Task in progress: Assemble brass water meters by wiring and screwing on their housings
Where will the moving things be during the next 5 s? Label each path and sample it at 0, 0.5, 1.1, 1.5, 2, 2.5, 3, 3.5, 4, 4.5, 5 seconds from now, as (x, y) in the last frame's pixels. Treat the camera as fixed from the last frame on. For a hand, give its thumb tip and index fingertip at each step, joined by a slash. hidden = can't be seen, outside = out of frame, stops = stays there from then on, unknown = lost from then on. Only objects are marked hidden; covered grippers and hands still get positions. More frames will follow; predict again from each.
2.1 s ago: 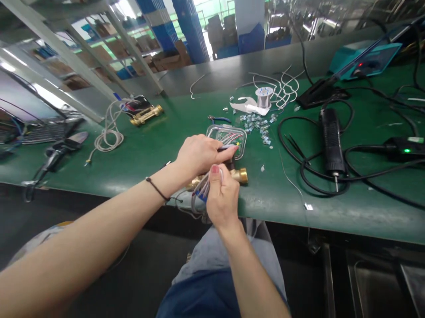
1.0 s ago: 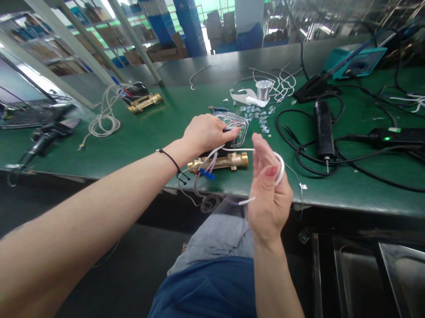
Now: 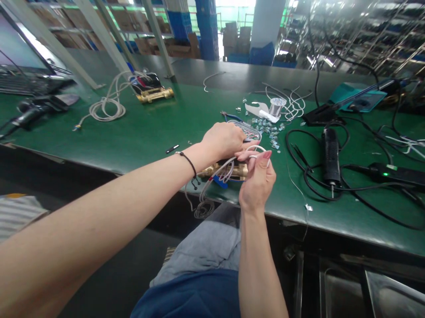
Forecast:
brass water meter with black housing and grey leads: (226, 166) (223, 170) (225, 166) (225, 165) (225, 155) (225, 155) (214, 148) (215, 148) (214, 161) (213, 161) (213, 157)
clear plastic lid with circuit board: (248, 132) (248, 132) (248, 132) (248, 132) (248, 132) (248, 132) (248, 132) (248, 132) (248, 132) (225, 128) (227, 111)
short white cable: (256, 150) (248, 157) (252, 166) (249, 168) (307, 130) (405, 65) (309, 46) hidden hidden hidden hidden
left hand: (258, 143)/(237, 146) (259, 143)/(238, 145) (259, 143)/(238, 145) (258, 140)/(238, 140) (251, 133)/(230, 138) (247, 132)/(233, 140) (235, 150)/(227, 158) (233, 148)/(227, 147) (190, 128)/(194, 150) (200, 136)/(201, 159) (194, 148)/(198, 153)
right hand: (270, 154)/(249, 171) (253, 155)/(239, 174) (261, 170)/(243, 182) (255, 187)/(237, 200) unknown

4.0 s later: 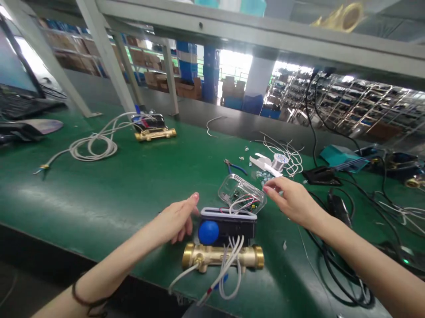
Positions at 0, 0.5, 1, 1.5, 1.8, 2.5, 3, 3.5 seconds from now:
brass water meter with black housing and grey leads: (226, 238) (225, 238) (228, 239) (227, 257) (228, 261) (224, 275) (230, 275) (226, 281)
clear plastic lid with circuit board: (242, 194) (240, 195) (252, 190) (254, 213) (249, 214) (262, 275) (274, 282) (254, 278)
left hand: (201, 195)/(199, 216) (211, 203)/(210, 237) (209, 235)/(207, 227) (205, 258)/(202, 232) (205, 264)/(199, 232) (195, 268)/(192, 232) (202, 296)/(231, 281) (206, 273)/(222, 265)
right hand: (266, 190)/(265, 190) (246, 189)/(252, 194) (262, 197)/(265, 199) (274, 231)/(275, 225) (257, 222)/(263, 222) (284, 296)/(284, 274) (283, 306)/(285, 274) (278, 306)/(272, 278)

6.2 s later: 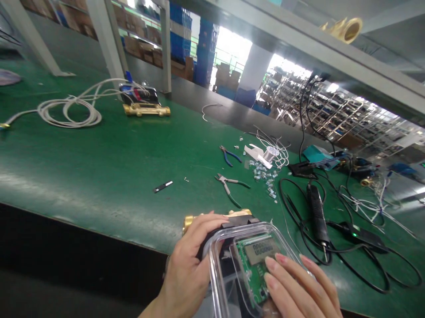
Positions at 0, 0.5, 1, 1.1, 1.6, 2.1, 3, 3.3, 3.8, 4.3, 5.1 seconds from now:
brass water meter with black housing and grey leads: (222, 231) (221, 229) (221, 227) (220, 230) (238, 228) (234, 208) (233, 202) (229, 203) (228, 202) (219, 224) (228, 263)
clear plastic lid with circuit board: (256, 269) (253, 269) (251, 268) (249, 268) (240, 192) (238, 172) (236, 174) (233, 181) (229, 183) (223, 203) (228, 305)
left hand: (224, 238)/(230, 227) (225, 237)/(232, 227) (223, 234)/(230, 225) (223, 228)/(229, 220) (228, 244)/(235, 182) (219, 227)/(234, 159) (218, 215)/(236, 166) (216, 211)/(226, 173) (216, 209)/(222, 186) (215, 232)/(216, 227) (219, 289)/(207, 271)

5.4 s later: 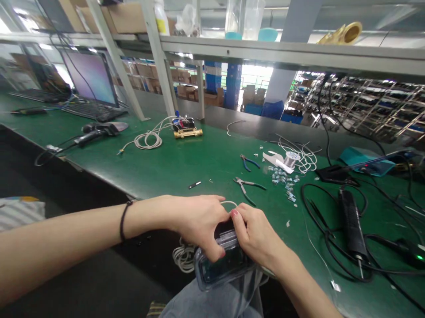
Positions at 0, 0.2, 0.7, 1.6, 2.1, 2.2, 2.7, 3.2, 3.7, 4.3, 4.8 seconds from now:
brass water meter with black housing and grey leads: (224, 237) (221, 234) (226, 224) (228, 218) (231, 220) (238, 222) (225, 216) (221, 211) (232, 222) (233, 220) (229, 221)
clear plastic lid with circuit board: (224, 263) (225, 262) (227, 246) (227, 238) (228, 238) (233, 238) (213, 221) (211, 220) (231, 244) (236, 240) (241, 234)
right hand: (233, 213)/(232, 229) (232, 213)/(230, 230) (248, 204)/(239, 221) (238, 203)/(236, 222) (246, 219)/(246, 207) (247, 232)/(253, 210) (249, 238)/(251, 222) (248, 234)/(249, 221) (244, 204)/(242, 216) (240, 196)/(240, 215) (236, 190)/(244, 201)

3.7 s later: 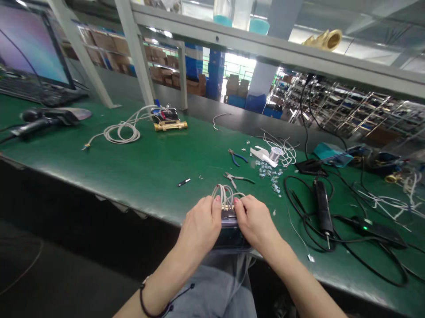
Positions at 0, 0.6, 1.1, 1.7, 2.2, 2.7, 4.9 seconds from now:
brass water meter with black housing and grey leads: (228, 217) (228, 215) (225, 216) (222, 220) (215, 238) (211, 205) (214, 208)
clear plastic lid with circuit board: (228, 238) (233, 233) (237, 227) (233, 236) (233, 268) (207, 230) hidden
white glue tube: (264, 157) (264, 157) (264, 157) (264, 157) (264, 157) (264, 157) (275, 156)
left hand: (217, 200)/(218, 213) (218, 201)/(221, 211) (226, 234)/(219, 215) (216, 199)/(216, 203) (190, 196)/(180, 203) (207, 258)/(224, 241) (206, 221)/(203, 191)
right hand: (239, 199)/(236, 210) (233, 192)/(234, 209) (229, 186)/(237, 195) (246, 233)/(227, 214) (255, 236)/(225, 230) (227, 223)/(218, 210) (286, 154)/(286, 157)

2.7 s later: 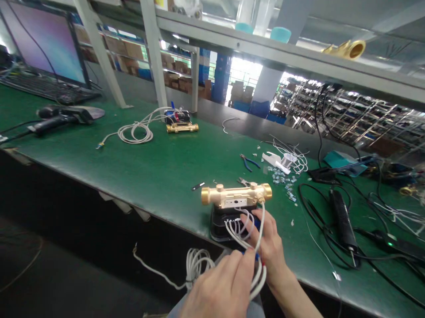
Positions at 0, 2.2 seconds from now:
white glue tube: (276, 163) (289, 163)
left hand: (243, 274)/(257, 254) (223, 229)/(220, 196)
right hand: (250, 231)/(242, 218) (300, 161)/(300, 164)

